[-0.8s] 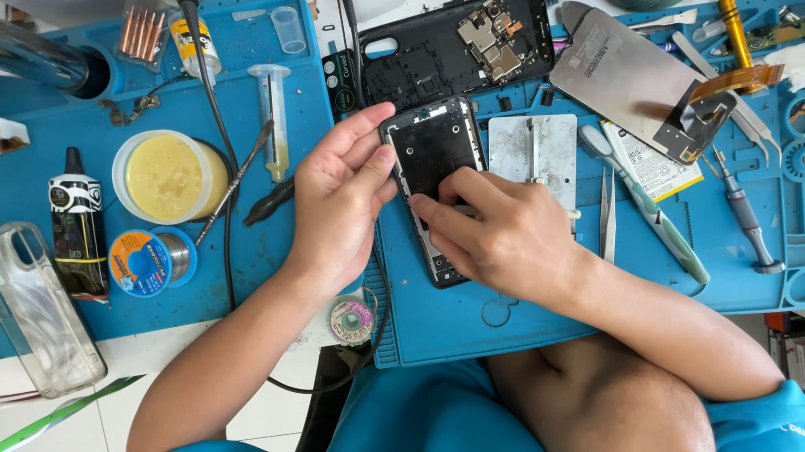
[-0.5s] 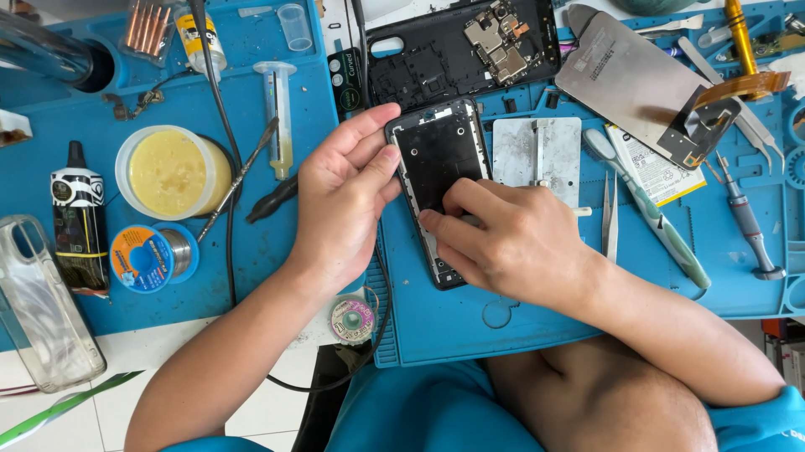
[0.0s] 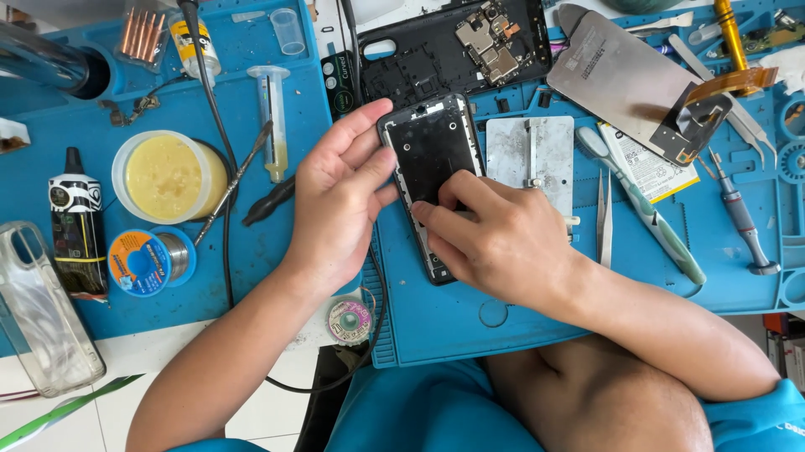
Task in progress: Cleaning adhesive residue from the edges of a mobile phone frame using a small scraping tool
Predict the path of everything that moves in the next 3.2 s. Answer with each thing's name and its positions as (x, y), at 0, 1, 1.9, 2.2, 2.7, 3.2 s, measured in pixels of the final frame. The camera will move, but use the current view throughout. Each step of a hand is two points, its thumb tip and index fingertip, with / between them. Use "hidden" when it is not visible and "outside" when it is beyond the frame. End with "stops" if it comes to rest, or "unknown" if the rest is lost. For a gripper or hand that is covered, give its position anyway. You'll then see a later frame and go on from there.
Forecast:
right hand: (428, 218)/(420, 211) (437, 236)/(432, 235) (436, 238)/(429, 234) (435, 235)/(426, 226) (436, 245)/(431, 239) (439, 254)/(438, 251)

